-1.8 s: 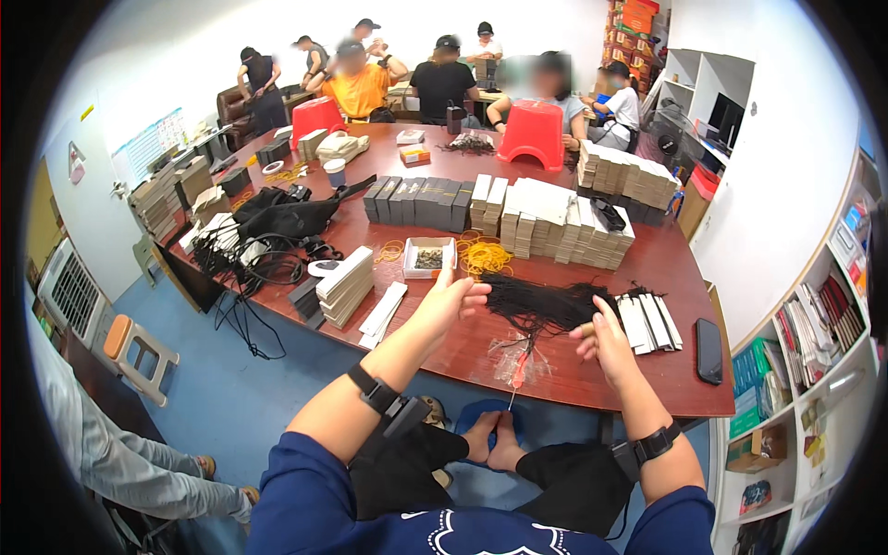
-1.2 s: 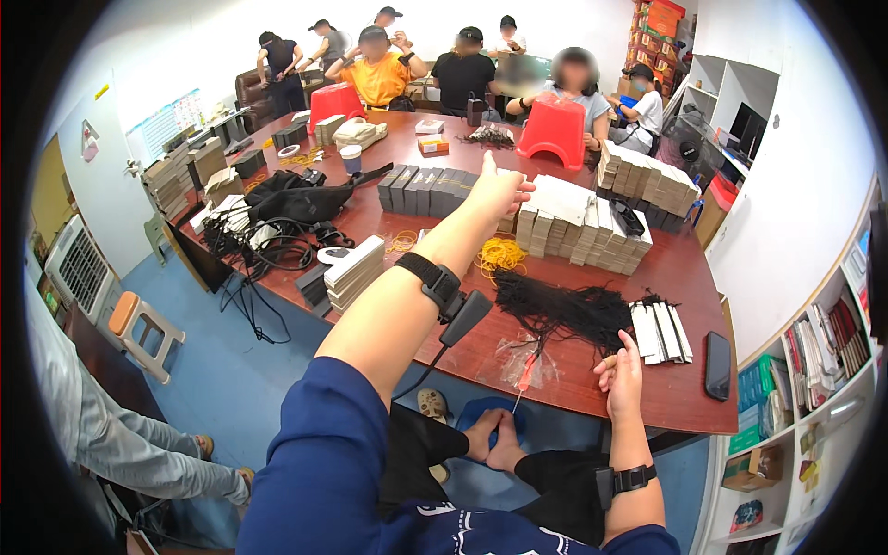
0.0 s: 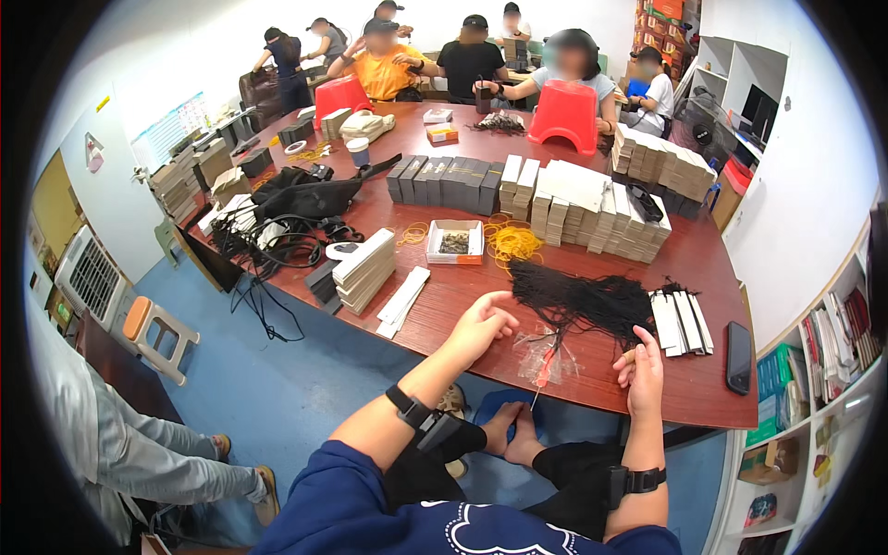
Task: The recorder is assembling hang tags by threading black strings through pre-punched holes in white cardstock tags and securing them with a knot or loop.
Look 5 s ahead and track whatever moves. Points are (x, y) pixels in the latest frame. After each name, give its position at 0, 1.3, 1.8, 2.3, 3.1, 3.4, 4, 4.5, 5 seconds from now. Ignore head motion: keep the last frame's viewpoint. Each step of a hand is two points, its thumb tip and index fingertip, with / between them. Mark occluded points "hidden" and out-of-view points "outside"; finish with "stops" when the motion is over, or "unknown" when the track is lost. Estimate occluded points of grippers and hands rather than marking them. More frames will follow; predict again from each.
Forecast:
left hand: (505, 314)/(510, 292) (488, 309)/(494, 294) stops

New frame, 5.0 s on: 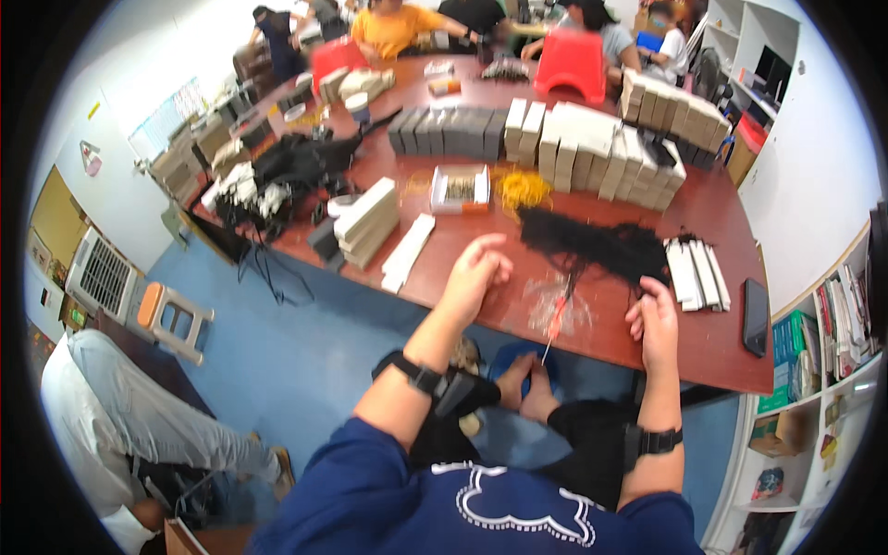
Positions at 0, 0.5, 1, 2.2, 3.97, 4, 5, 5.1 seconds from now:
white tape roll: (343, 205) (343, 205) (343, 205) (343, 205) (366, 154) (369, 164) (369, 180) (369, 180)
large stack of black tags: (325, 240) (325, 240) (325, 240) (325, 240) (325, 240) (325, 240) (355, 220) (352, 218)
left hand: (497, 259)/(503, 241) (413, 251)/(404, 240) (415, 258)/(410, 233) (365, 264)/(325, 222) (357, 157)/(352, 148) (358, 163)/(353, 155) (350, 246)/(337, 218) (349, 245)/(332, 215)
right hand: (646, 297)/(641, 282) (645, 295)/(640, 280) (584, 321)/(579, 295) (690, 311)/(685, 304) (692, 319)/(686, 318) (691, 320)/(686, 318) unknown

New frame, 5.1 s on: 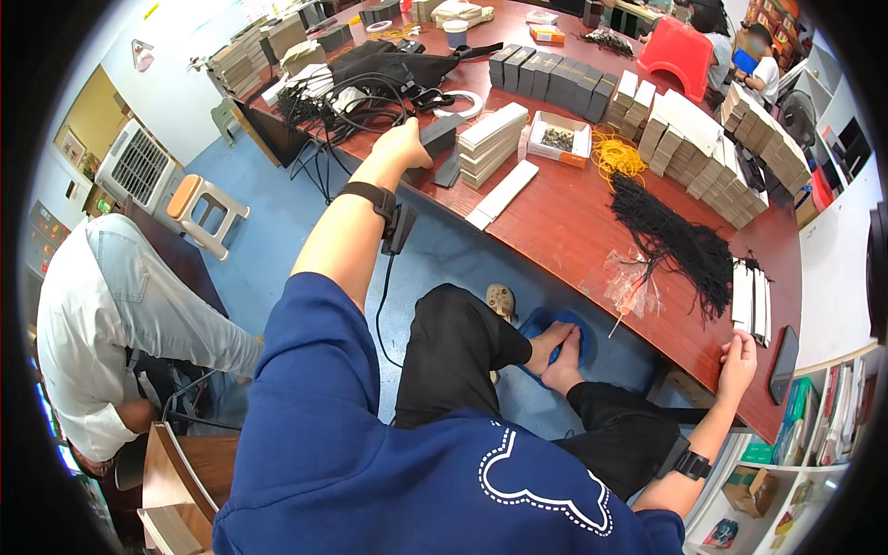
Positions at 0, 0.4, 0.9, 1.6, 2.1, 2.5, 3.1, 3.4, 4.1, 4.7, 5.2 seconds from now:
thin bunch of black tags: (448, 169) (448, 169) (439, 145) (576, 281) (624, 280) (577, 219) (610, 332) (610, 331) (588, 354) (595, 337) (604, 326)
left hand: (425, 163)/(413, 129) (442, 156)/(434, 131) (440, 170)/(431, 166) (540, 297)/(554, 295) (616, 287)/(632, 267) (584, 235)/(587, 225) (601, 354)/(610, 323) (596, 355)/(602, 324) (582, 352)/(582, 346) (587, 331)/(585, 324) (431, 145)/(406, 117)

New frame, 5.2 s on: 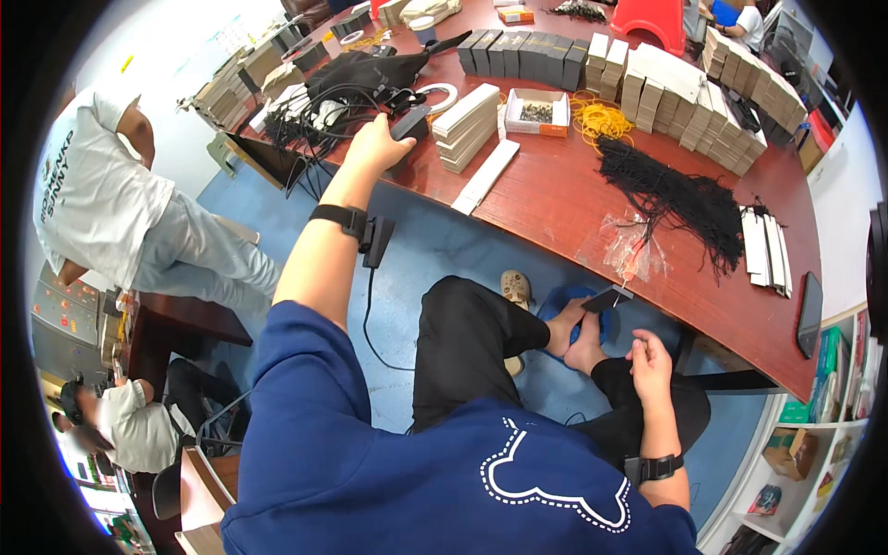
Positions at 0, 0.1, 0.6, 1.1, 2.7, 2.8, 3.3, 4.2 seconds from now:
thick bunch of black tags: (408, 122) (410, 121) (408, 121) (406, 121) (596, 322) (606, 315) (607, 305) (611, 299)
left hand: (411, 142)/(383, 119) (414, 138)/(389, 125) (406, 138)/(388, 134) (406, 141)/(389, 135) (583, 326)/(593, 306) (593, 320)/(599, 305) (592, 309)/(595, 295) (579, 303)/(578, 296)
right hand: (633, 342)/(631, 334) (631, 346)/(629, 338) (614, 350)/(611, 342) (620, 366)/(621, 361) (590, 338)/(598, 321) (600, 329)/(605, 313) (599, 320)/(605, 307) (610, 327)/(625, 316)

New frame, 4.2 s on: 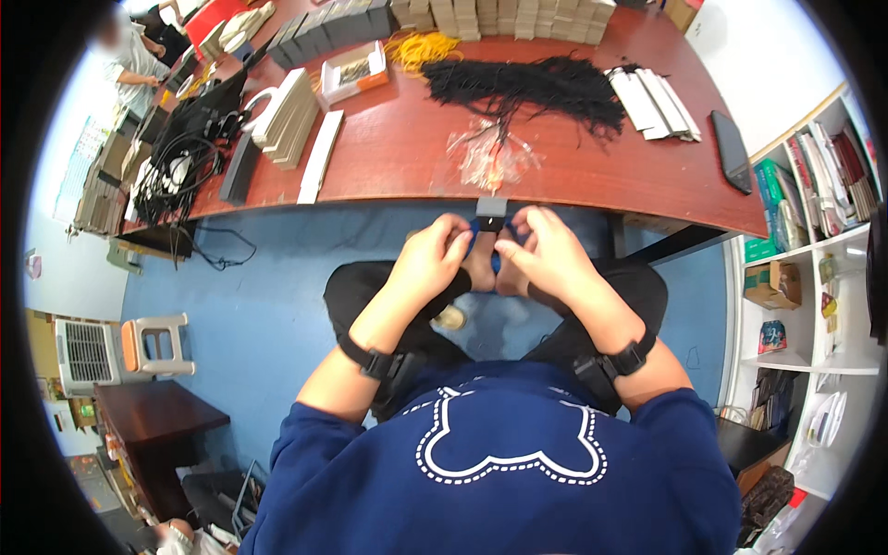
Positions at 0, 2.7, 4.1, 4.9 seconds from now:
small translucent white tags: hidden (316, 184) (511, 283) (492, 254)
left hand: (466, 235)/(462, 228) (330, 188)/(312, 164) (469, 268)/(494, 243) (296, 155)/(239, 134)
right hand: (506, 244)/(520, 227) (803, 437)/(804, 434) (500, 276)/(496, 280) (484, 261)/(477, 259)

